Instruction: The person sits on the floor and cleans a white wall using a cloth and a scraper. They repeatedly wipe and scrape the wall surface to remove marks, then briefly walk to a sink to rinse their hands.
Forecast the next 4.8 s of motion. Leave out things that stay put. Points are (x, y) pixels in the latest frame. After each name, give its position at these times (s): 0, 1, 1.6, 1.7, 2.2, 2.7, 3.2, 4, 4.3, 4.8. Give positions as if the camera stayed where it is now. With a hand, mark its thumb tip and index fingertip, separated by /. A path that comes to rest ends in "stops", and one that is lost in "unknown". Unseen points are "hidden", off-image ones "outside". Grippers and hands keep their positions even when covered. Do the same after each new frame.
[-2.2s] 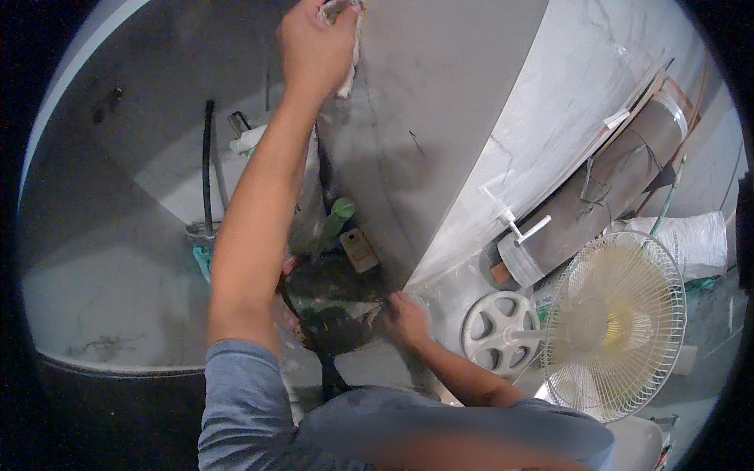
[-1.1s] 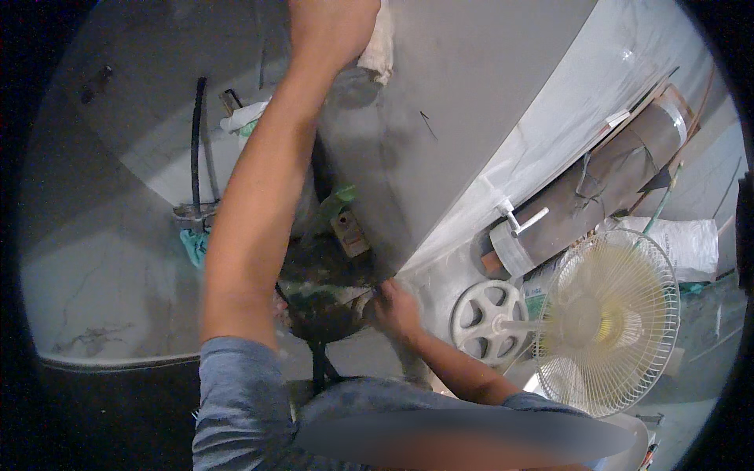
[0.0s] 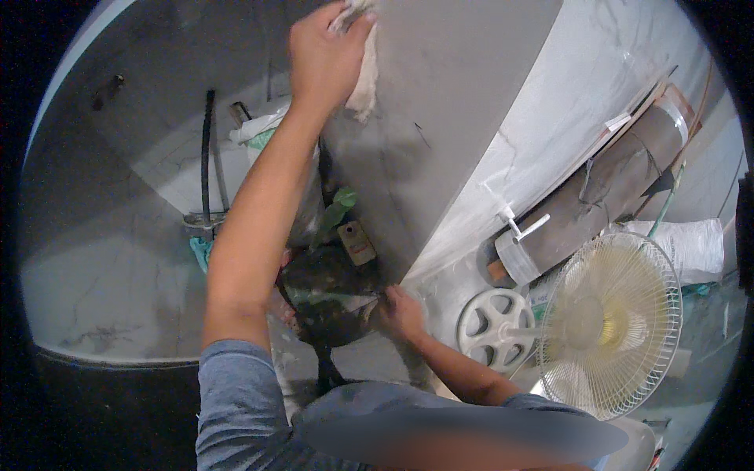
white cloth: (365, 59) (367, 44) (357, 35) (367, 29) (427, 8) (468, 17) (331, 272) (354, 276) (338, 250) outside
scraper blade with beige handle: hidden hidden hidden hidden hidden hidden (429, 280) (315, 233) (298, 200) (294, 198)
left hand: (376, 10)/(359, 8) (372, 2)/outside (373, 26)/(359, 17) (384, 22)/(369, 13) (438, 18)/outside (473, 30)/(455, 5) (307, 226)/(308, 189) (300, 249)/(334, 246) (278, 222)/(320, 221) (290, 201)/(303, 200)
right hand: (380, 307)/(385, 290) (380, 305)/(384, 289) (380, 305)/(385, 291) (383, 304)/(388, 291) (382, 304)/(388, 289) (379, 302)/(384, 288) (423, 287)/(416, 270) (362, 265)/(401, 204) (358, 273)/(350, 197) outside

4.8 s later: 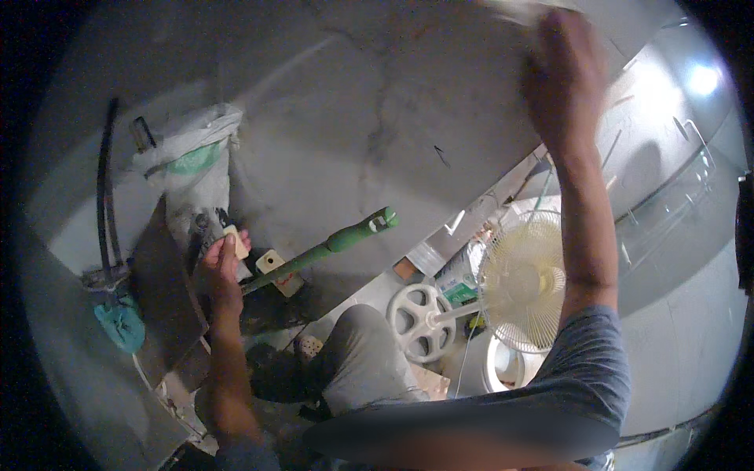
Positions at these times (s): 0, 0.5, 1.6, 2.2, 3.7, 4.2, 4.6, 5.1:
white cloth: (524, 12) (518, 18) (422, 53) (416, 56) (422, 63) (426, 85) (434, 67) (440, 65)
scraper blade with beige handle: (231, 233) (244, 261) (248, 269) (245, 270) (249, 272) (249, 272) (257, 265) (253, 267)
left hand: (228, 237)/(239, 234) (242, 262)/(250, 262) (247, 271)/(255, 274) (243, 274)/(249, 277) (247, 276)/(251, 278) (247, 273)/(253, 276) stops
right hand: (521, 55)/(531, 15) (449, 53)/(440, 17) (441, 67)/(419, 43) (442, 74)/(430, 57) (440, 72)/(434, 52) (455, 111)/(430, 75) (462, 94)/(424, 51) (464, 90)/(432, 47)

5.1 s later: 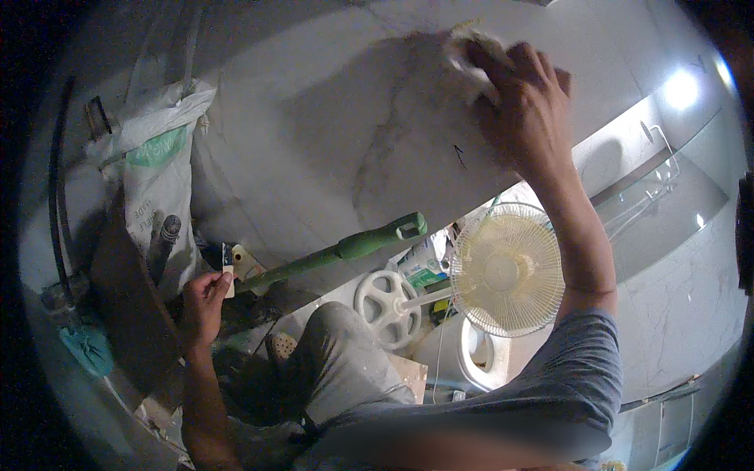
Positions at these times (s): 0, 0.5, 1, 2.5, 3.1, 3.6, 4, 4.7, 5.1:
white cloth: (474, 65) (480, 50) (470, 31) (472, 27) (434, 91) (487, 183) (342, 314) (339, 310) (345, 307)
scraper blade with beige handle: (227, 270) (225, 270) (229, 268) (229, 272) (232, 269) (367, 77) (404, 56) (410, 58) (410, 59)
left hand: (226, 275)/(231, 276) (222, 275)/(227, 278) (226, 273)/(230, 278) (227, 278)/(230, 281) (231, 276)/(234, 276) (364, 103)/(348, 94) (413, 57)/(394, 52) (424, 58)/(396, 41) (416, 42)/(400, 32)
right hand: (492, 93)/(471, 45) (491, 76)/(473, 39) (481, 58)/(468, 28) (488, 63)/(470, 32) (462, 107)/(454, 80) (485, 209)/(492, 163) (342, 322)/(339, 305) (344, 319)/(334, 299) (350, 317)/(340, 296)

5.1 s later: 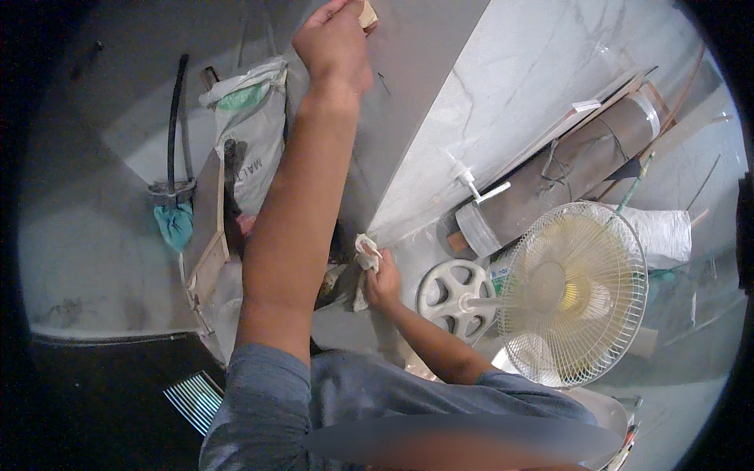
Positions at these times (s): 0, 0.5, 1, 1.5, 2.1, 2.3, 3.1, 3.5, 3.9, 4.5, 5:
scraper blade with beige handle: (366, 13) (362, 7) outside (368, 13) outside outside (359, 4) outside outside outside outside
left hand: outside outside outside (362, 1)/(351, 1) outside outside outside outside outside outside outside

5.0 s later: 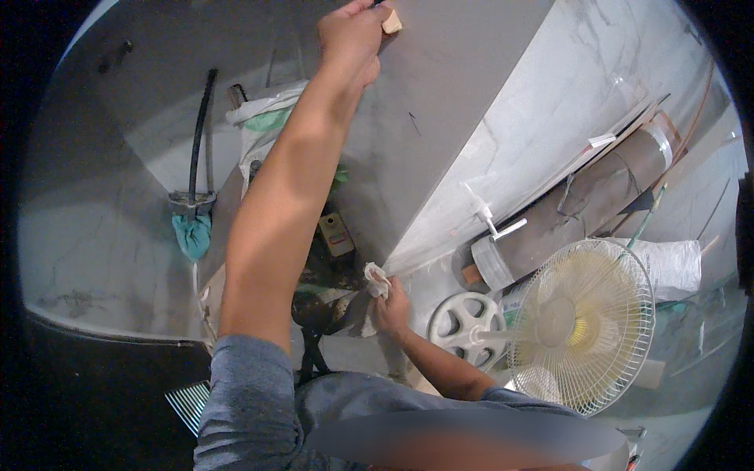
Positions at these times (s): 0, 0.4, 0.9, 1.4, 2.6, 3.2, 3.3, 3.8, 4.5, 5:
white cloth: (376, 283) (384, 284) (378, 284) (382, 282) (381, 283) (379, 282) (379, 282) (384, 280) (266, 196) (261, 238)
scraper blade with beige handle: (389, 19) (391, 44) (389, 26) (392, 36) (395, 32) (393, 29) (392, 29) (377, 14) (229, 138) (275, 173)
left hand: outside (393, 32)/(372, 24) (388, 14)/(386, 5) (396, 26)/(373, 15) (399, 20)/(376, 6) (396, 21)/(378, 9) (397, 20)/(376, 8) (372, 5)/outside (207, 186)/(239, 150) (236, 186)/(272, 177)
right hand: (379, 295)/(376, 274) (385, 292)/(384, 278) (381, 292)/(378, 278) (382, 290)/(383, 279) (382, 290)/(382, 279) (381, 290)/(379, 275) (380, 289)/(378, 275) (383, 290)/(385, 282) (276, 223)/(264, 189) (270, 165)/(266, 147)

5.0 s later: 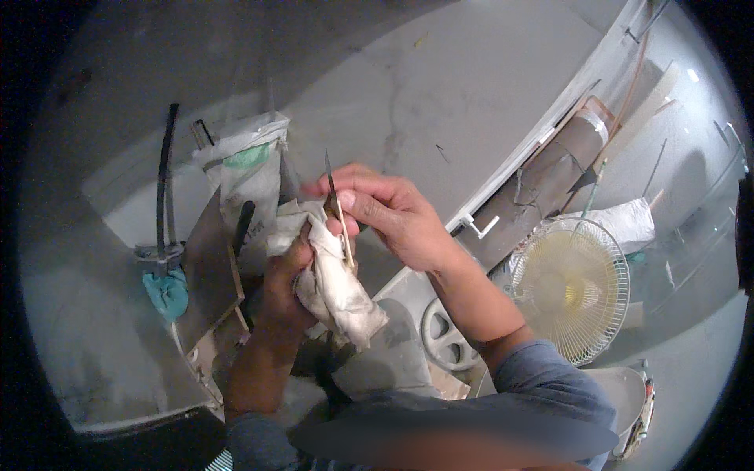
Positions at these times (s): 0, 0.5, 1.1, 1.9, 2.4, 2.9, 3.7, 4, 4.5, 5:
white cloth: (330, 280) (279, 259) (282, 264) (288, 267) (286, 270) (286, 269) (291, 267) stops
scraper blade with beige handle: (338, 212) (460, 63) (443, 33) (448, 34) (436, 29) (419, 29) (436, 32) (421, 35) (422, 40) (403, 53)
left hand: (288, 231)/(328, 217) (252, 229)/(265, 221) (268, 238)/(277, 234) (274, 240)/(282, 236) (273, 244)/(281, 242) (274, 244)/(283, 242) (279, 242)/(285, 241) stops
right hand: (341, 204)/(322, 186) (465, 75)/(468, 64) (447, 41)/(453, 40) (459, 41)/(457, 32) (440, 32)/(445, 27) (436, 34)/(438, 35) (437, 40)/(440, 33) (425, 42)/(425, 34) (423, 45)/(425, 39) (413, 55)/(414, 49)

